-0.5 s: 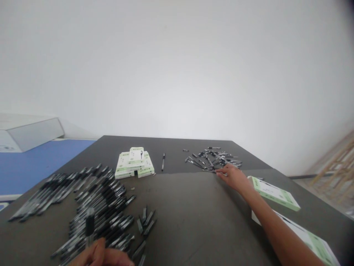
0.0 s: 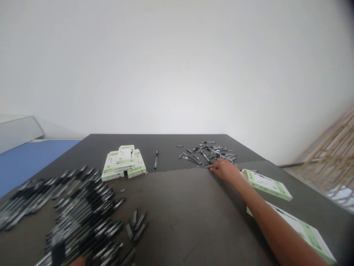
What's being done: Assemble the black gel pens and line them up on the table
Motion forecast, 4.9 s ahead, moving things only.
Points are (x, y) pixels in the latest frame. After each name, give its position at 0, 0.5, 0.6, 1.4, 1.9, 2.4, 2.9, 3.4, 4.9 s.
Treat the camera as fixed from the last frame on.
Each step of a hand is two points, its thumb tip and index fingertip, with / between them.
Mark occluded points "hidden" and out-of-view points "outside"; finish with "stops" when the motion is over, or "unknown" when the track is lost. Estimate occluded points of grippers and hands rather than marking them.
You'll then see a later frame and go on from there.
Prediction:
clear pen barrel with black grip: hidden hidden (86, 254) outside outside outside outside outside outside
black ink refill: (207, 167) (198, 164) (189, 173) (172, 229) (171, 226) (172, 229) (175, 230) (179, 229) (166, 247)
right hand: (211, 170)/(211, 166) (203, 167)/(200, 167) (193, 181)/(188, 176) (154, 243)/(152, 248) (155, 240)/(156, 245) (153, 243)/(158, 246) (151, 252)/(163, 253) (155, 248)/(174, 255) outside

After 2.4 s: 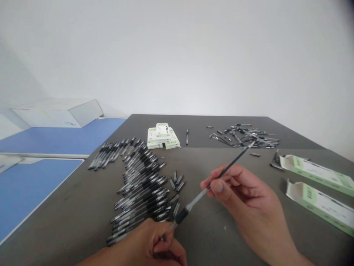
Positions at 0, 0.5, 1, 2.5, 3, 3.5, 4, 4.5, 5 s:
clear pen barrel with black grip: (173, 226) (174, 227) (174, 227) (175, 227) (154, 197) (149, 188) (169, 220) (173, 225) (175, 225)
black ink refill: (223, 173) (225, 175) (227, 177) (213, 188) hidden hidden hidden hidden hidden
silver pen tip cone: hidden hidden (186, 265) (186, 262) (180, 230) (177, 224) (197, 196) (204, 198) (202, 203)
left hand: outside/(159, 249) outside/(161, 253) outside outside/(165, 258) (183, 232)/(155, 227) (179, 223)/(151, 216) (162, 220)/outside (161, 231)/(166, 248) (162, 231)/(171, 235)
right hand: (208, 179)/(212, 182) (207, 183)/(213, 189) (207, 184)/(221, 194) (200, 196)/(211, 202) (185, 238)/(180, 205) (176, 230)/(173, 225) (195, 196)/(195, 198) (203, 198)/(201, 198) (203, 203)/(200, 202)

